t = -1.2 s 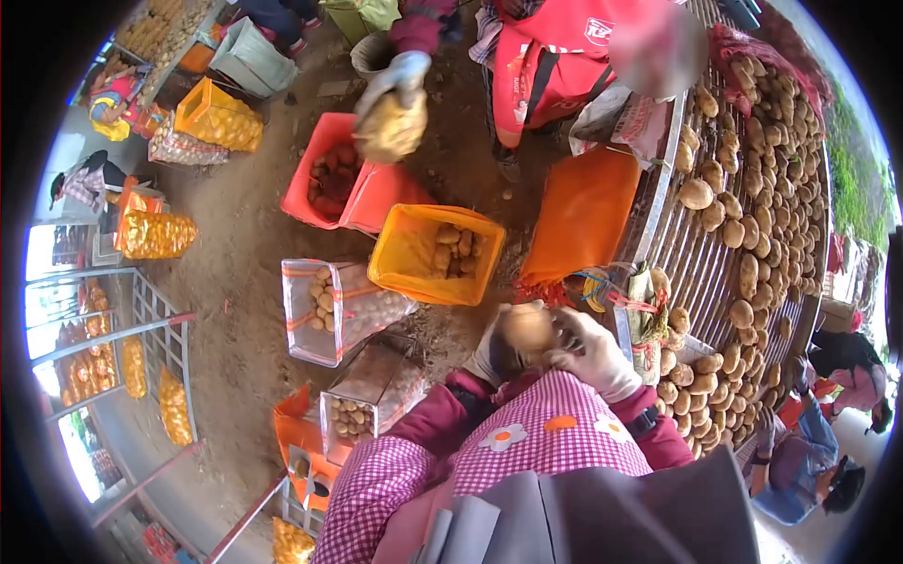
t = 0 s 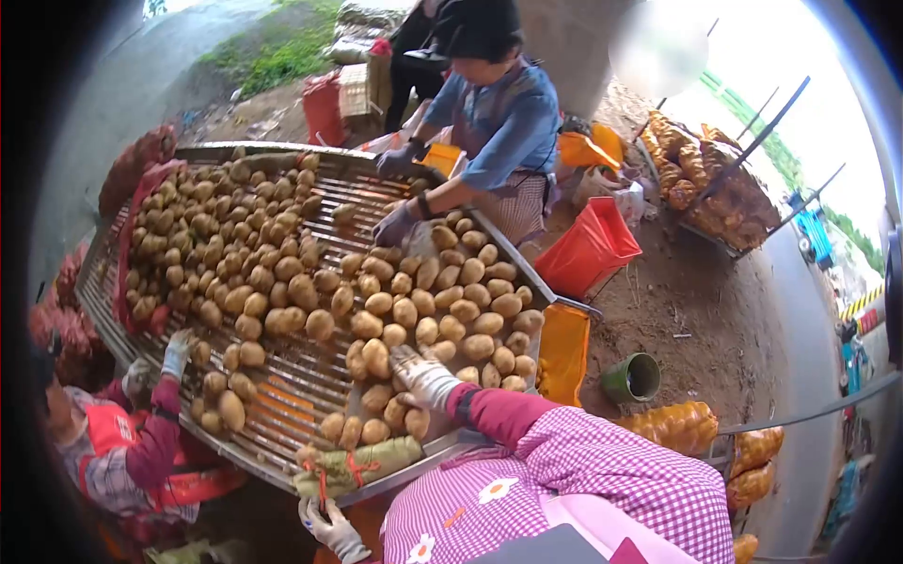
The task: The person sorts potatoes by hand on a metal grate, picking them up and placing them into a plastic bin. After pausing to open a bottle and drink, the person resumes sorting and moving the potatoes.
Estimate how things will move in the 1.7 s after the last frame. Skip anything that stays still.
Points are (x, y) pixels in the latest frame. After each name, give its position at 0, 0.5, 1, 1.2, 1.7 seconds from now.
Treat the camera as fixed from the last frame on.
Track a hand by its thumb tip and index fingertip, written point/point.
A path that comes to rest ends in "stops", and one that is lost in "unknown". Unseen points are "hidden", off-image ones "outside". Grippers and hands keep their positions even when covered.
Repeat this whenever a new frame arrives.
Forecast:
left hand: (328, 502)/(314, 497) (343, 452)/(324, 449) (336, 455)/(314, 451) (340, 453)/(321, 451) (342, 451)/(321, 448)
right hand: (401, 397)/(392, 355) (467, 322)/(482, 287) (440, 352)/(441, 307) (423, 388)/(400, 350) (471, 306)/(482, 279)

